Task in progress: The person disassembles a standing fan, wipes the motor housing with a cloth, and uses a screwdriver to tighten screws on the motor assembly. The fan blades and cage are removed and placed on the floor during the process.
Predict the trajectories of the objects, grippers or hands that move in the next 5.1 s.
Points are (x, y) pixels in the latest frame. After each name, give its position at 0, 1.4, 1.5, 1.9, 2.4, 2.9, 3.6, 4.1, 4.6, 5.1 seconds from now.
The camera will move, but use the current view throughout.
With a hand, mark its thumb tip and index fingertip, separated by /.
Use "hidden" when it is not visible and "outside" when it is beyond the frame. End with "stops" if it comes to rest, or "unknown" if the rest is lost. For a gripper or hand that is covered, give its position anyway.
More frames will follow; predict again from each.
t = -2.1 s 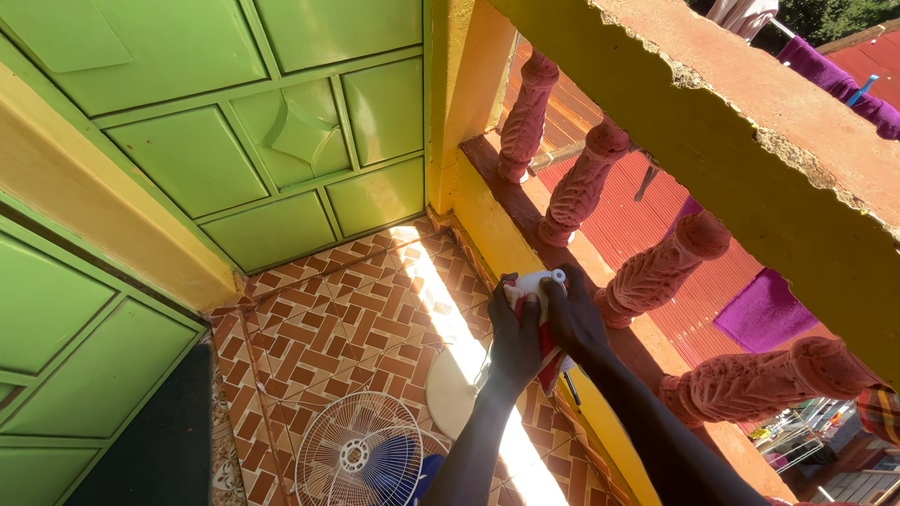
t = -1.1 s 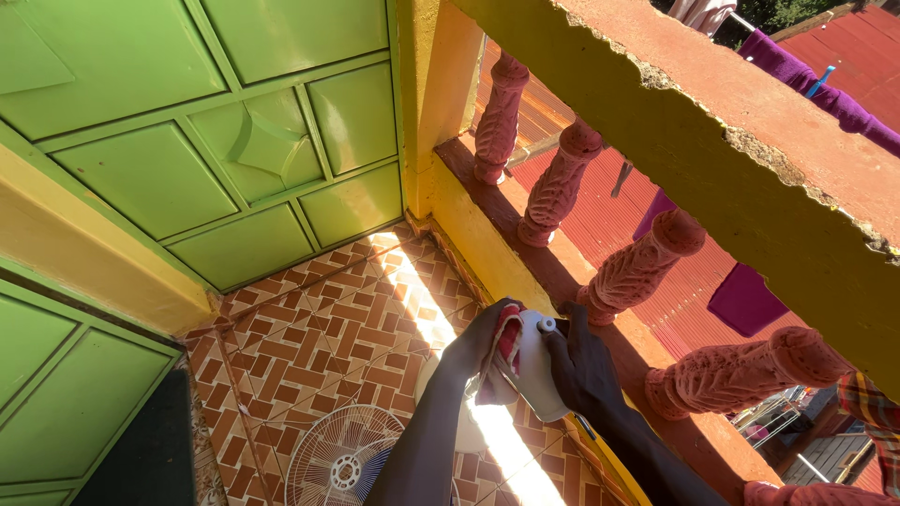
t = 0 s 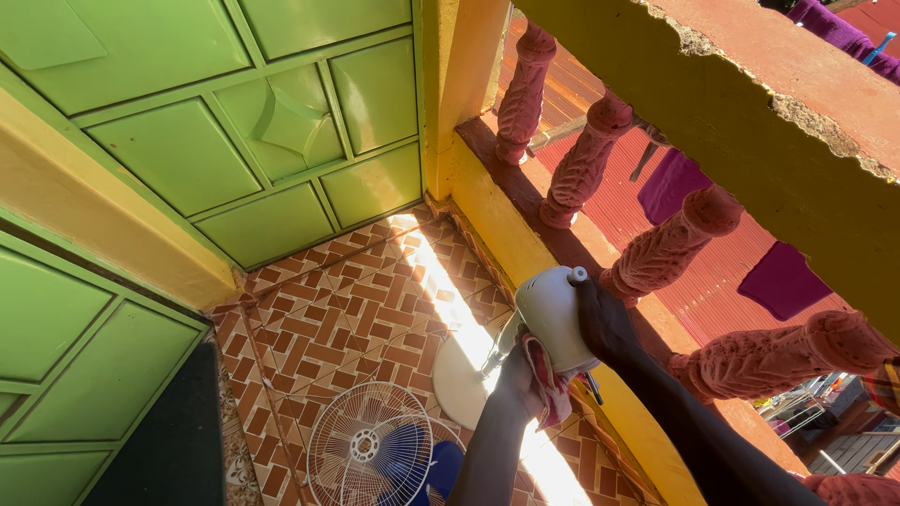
red and white cloth: (547, 382) (553, 335) (554, 360) (555, 398) (585, 386) (635, 370) (617, 367) (622, 378) (633, 395) (593, 433)
white fan stand with motor: (553, 320) (562, 310) (557, 312) (554, 317) (542, 299) (533, 299) (523, 275) (509, 270) (508, 372) (508, 372)
left hand: (533, 328)/(554, 325) (513, 300)/(544, 296) (512, 310)/(547, 304) (535, 353)/(550, 349) (546, 368)/(558, 378) (576, 373)/(559, 366) (582, 374)/(583, 338) (596, 363)/(597, 354) (624, 371)/(584, 353) (581, 397)/(553, 371)
right hand: (581, 269)/(575, 288) (592, 278)/(582, 292) (591, 281)/(579, 291) (586, 277)/(561, 303) (591, 349)/(573, 360) (619, 357)/(601, 345) (586, 329)/(572, 345) (587, 322)/(568, 340) (572, 342)/(554, 340) (566, 348)/(551, 341)

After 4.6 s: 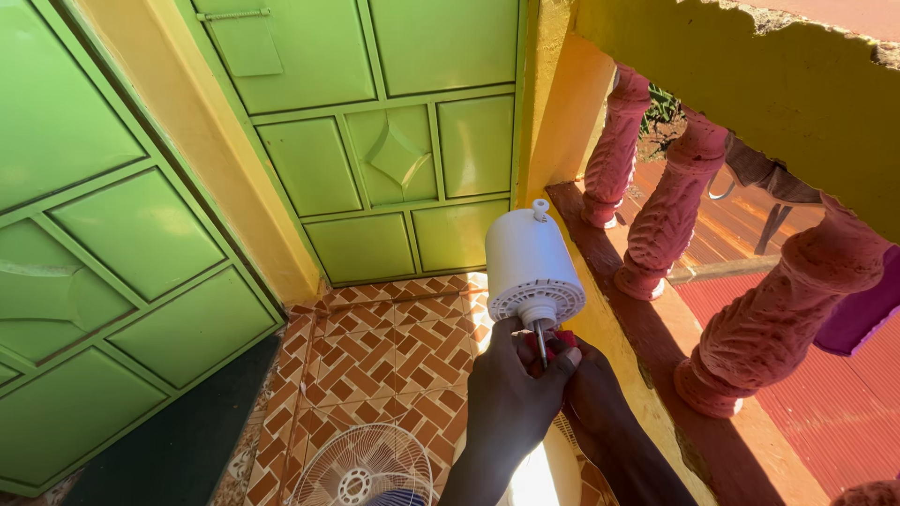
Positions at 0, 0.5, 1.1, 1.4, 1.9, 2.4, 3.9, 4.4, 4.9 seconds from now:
red and white cloth: (554, 347) (526, 444) outside outside outside outside (351, 466) (364, 486) (367, 478)
left hand: (577, 349)/(536, 323) (539, 409)/(517, 371) outside outside outside (439, 477)/(449, 482) outside outside outside
right hand: (551, 343)/(532, 339) (556, 367)/(543, 360) outside outside outside (540, 498)/outside (348, 491)/(355, 462) outside/(372, 500) outside

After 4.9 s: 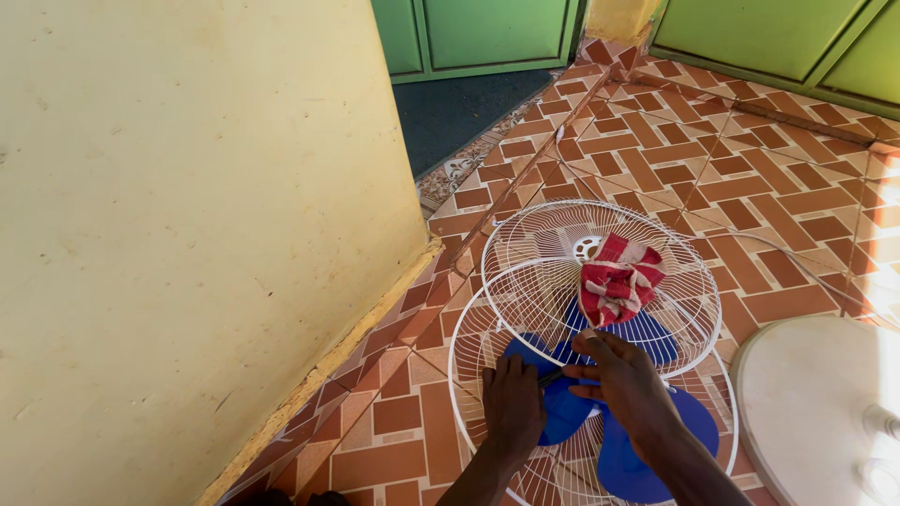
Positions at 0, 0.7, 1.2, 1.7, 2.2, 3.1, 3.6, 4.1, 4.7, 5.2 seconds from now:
black-handled screwdriver: (548, 378) (665, 257) outside outside outside outside outside outside outside outside
left hand: (542, 390)/(535, 377) (699, 349)/(696, 283) outside outside outside (813, 493)/outside outside outside outside outside
right hand: (590, 334)/(576, 340) (692, 274)/(658, 283) outside outside outside outside outside outside outside outside

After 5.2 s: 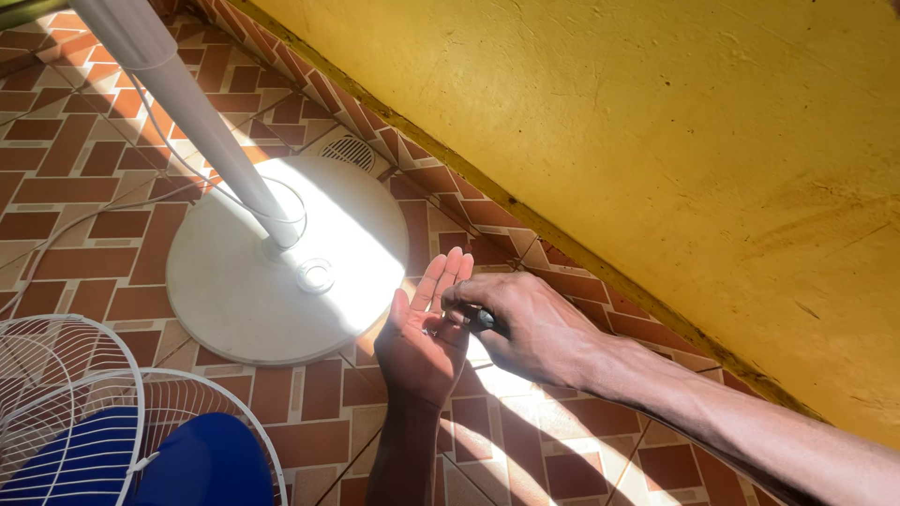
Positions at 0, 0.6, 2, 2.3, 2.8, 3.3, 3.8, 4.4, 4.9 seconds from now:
white fan stand with motor: (211, 141) (211, 141) (198, 98) (88, 68) outside outside outside stops
black-handled screwdriver: (482, 318) (828, 441) (234, 131) (131, 91) (12, 129) (48, 125) (319, 234) (346, 262) (359, 253)
small metal screws: (426, 332) (563, 317) (324, 478) hidden hidden hidden (234, 376) (255, 344) (267, 323)
left hand: (394, 287)/(443, 257) (538, 263)/(597, 242) (280, 432)/(317, 388) (275, 454)/(311, 406) (258, 474)/(279, 425) (244, 435)/(271, 390) (174, 359)/(215, 292) (182, 336)/(238, 271) (198, 308)/(253, 246)
right hand: (483, 326)/(447, 305) (788, 434)/(741, 397) (48, 50)/(104, 40) outside outside outside (307, 249)/(309, 243) (356, 271)/(341, 267) (285, 303)/(255, 300)

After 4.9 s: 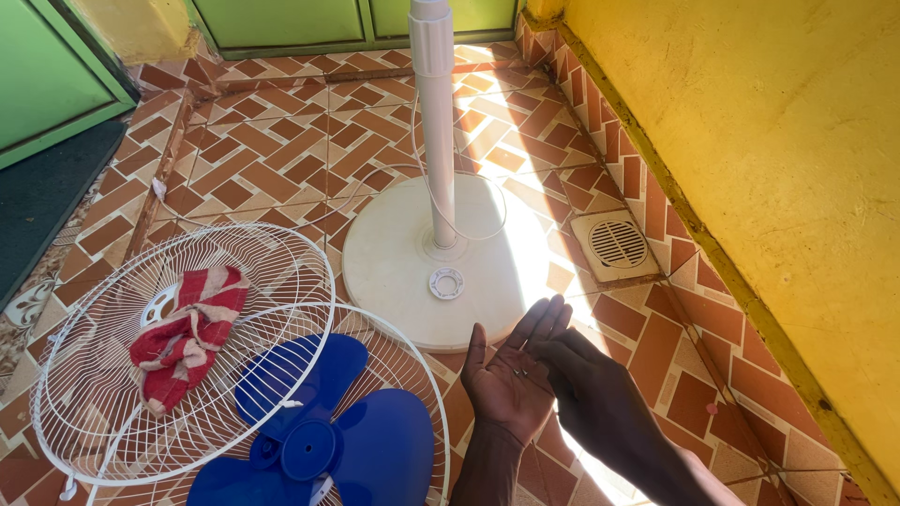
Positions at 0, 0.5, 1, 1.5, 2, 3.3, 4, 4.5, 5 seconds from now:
black-handled screwdriver: (605, 347) (629, 349) (595, 360) (548, 374) (560, 445) hidden hidden (355, 443) (399, 442)
white plastic ring nut: (446, 284) (446, 284) (446, 284) (446, 284) (446, 284) hidden (295, 349) (275, 478) (242, 495)
small metal screws: (517, 372) (499, 382) (471, 395) (479, 392) (460, 416) (311, 493) hidden hidden outside
left hand: (474, 323)/(546, 300) (456, 330)/(521, 311) (425, 344)/(493, 319) (427, 338)/(492, 302) (427, 366)/(476, 348) (280, 449)/(313, 418) outside/(269, 483) outside outside/(295, 466)
right hand: (551, 370)/(530, 352) (612, 343)/(608, 328) (596, 337)/(589, 337) (514, 366)/(510, 356) (526, 426)/(517, 410) (410, 298)/(435, 273) (277, 390)/(265, 328) outside/(244, 462) (368, 444)/(358, 421)

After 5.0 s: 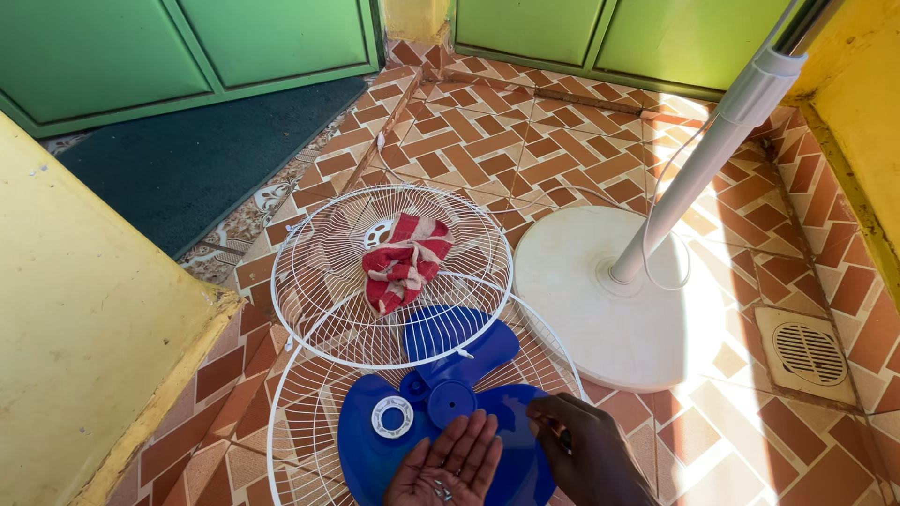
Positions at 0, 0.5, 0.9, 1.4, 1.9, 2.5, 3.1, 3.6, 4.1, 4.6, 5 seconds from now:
black-handled screwdriver: (565, 440) (636, 484) outside (694, 491) hidden hidden hidden (697, 343) outside hidden hidden
small metal screws: (440, 491) hidden hidden hidden hidden hidden (629, 298) (633, 304) hidden hidden hidden
left hand: (420, 441)/(461, 415) (538, 400)/(600, 387) (564, 394)/(637, 396) (567, 379)/(639, 386) (567, 361)/(632, 364) (538, 321)/(587, 326) (528, 321)/(581, 329) (542, 323)/(585, 331) outside unknown
right hand: (536, 427)/(529, 403) (565, 485)/(556, 457) (591, 472)/(584, 436) (592, 459)/(582, 422) (582, 427)/(586, 402) (640, 315)/(641, 312) (638, 305)/(639, 294) (676, 315)/(670, 313) outside unknown

